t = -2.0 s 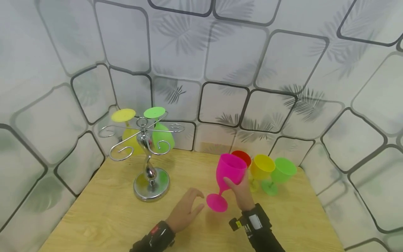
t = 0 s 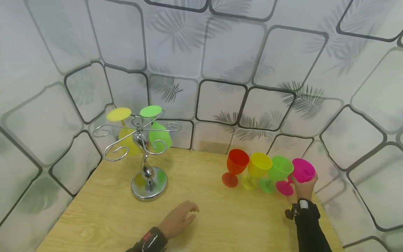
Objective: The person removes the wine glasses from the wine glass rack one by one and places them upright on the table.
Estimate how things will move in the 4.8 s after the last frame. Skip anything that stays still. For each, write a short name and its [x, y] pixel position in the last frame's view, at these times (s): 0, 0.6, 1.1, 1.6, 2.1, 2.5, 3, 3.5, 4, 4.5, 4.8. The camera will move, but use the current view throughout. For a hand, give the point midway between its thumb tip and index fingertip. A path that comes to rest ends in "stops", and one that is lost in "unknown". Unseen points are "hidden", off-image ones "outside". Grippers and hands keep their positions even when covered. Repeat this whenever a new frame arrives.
yellow plastic wine glass: [126, 134] [126, 134] [126, 134] [126, 134] [127, 134] [127, 134] [128, 129] [132, 125] [132, 131] [117, 130] [100, 138]
left hand: [198, 213] [190, 212] [179, 199] [117, 108] [125, 115] [126, 113] [125, 107] [130, 105] [131, 110] [112, 111] [95, 117]
right hand: [302, 171] [269, 182] [220, 199] [218, 202] stops

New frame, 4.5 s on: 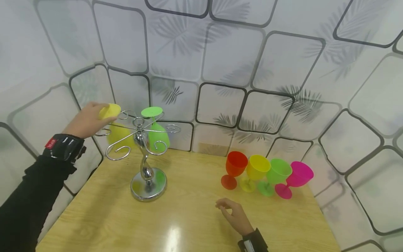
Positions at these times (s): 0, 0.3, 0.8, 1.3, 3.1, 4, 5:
yellow plastic wine glass: [118, 130] [102, 138] [101, 164] [149, 186] [229, 184] [206, 174] [215, 164]
left hand: [114, 112] [97, 117] [97, 144] [151, 174] [207, 211] [206, 172] [215, 161]
right hand: [217, 205] [217, 206] [217, 204] [217, 205] [228, 183] [217, 186] [231, 194]

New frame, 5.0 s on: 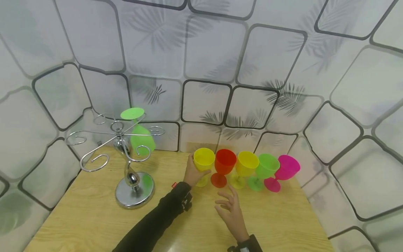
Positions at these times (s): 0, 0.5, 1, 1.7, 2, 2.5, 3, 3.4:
green plastic wine glass: [140, 135] [140, 135] [140, 135] [140, 135] [139, 135] [141, 129] [144, 133] [129, 129]
left hand: [204, 161] [192, 169] [190, 198] [190, 213] stops
right hand: [221, 194] [219, 192] [187, 154] [130, 110] [132, 111] [135, 104] [135, 106] [120, 102]

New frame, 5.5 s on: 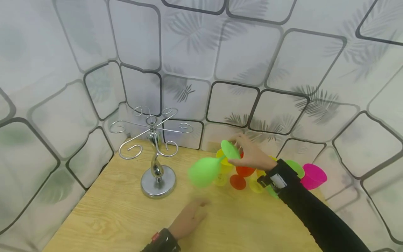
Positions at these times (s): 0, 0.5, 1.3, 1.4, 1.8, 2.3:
green plastic wine glass: [210, 168] [196, 165] [194, 163] [196, 164] [197, 161] [198, 160]
left hand: [209, 206] [193, 174] [194, 161] stops
right hand: [227, 152] [222, 180] [221, 191] stops

